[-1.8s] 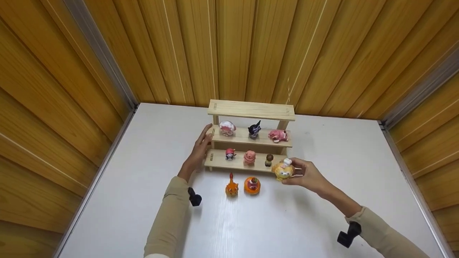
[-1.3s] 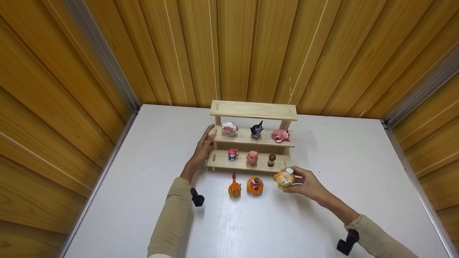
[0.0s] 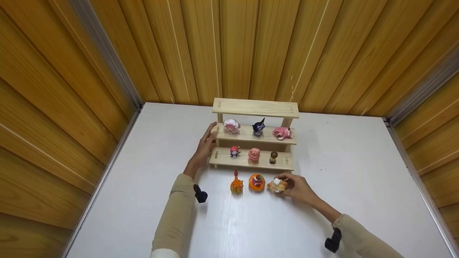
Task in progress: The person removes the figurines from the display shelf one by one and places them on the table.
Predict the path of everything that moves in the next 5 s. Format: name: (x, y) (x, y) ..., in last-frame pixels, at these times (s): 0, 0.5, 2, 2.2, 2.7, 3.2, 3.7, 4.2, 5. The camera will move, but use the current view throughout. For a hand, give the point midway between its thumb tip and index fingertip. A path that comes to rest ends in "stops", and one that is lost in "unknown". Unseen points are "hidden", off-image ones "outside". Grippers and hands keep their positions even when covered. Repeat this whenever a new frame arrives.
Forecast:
right hand: (279, 189) (281, 187) (296, 180) (299, 177) (304, 158) (301, 143) (296, 135) (290, 135) (287, 135)

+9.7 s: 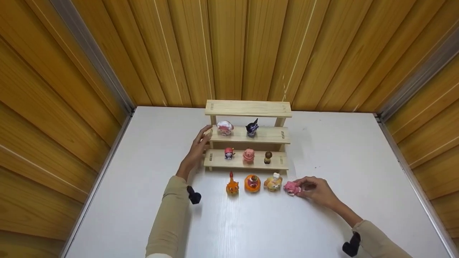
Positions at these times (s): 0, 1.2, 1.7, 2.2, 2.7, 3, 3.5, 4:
right hand: (300, 192) (300, 190) (309, 189) (311, 172) (307, 159) (304, 154) (297, 144) (282, 136)

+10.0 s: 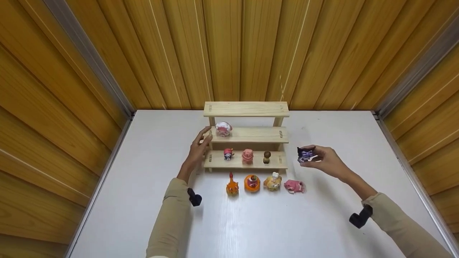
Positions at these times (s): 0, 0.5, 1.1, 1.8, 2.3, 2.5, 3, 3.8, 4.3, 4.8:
black and purple figurine: (306, 155) (313, 160) (317, 171) (315, 180) (316, 182) stops
right hand: (305, 160) (312, 166) (315, 176) (315, 184) (315, 187) (315, 186) (312, 187) (315, 188) (326, 181) (325, 164)

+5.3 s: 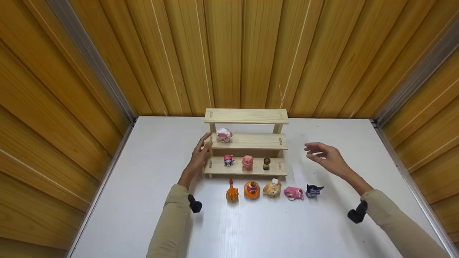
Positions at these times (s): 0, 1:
right hand: (309, 154) (262, 142)

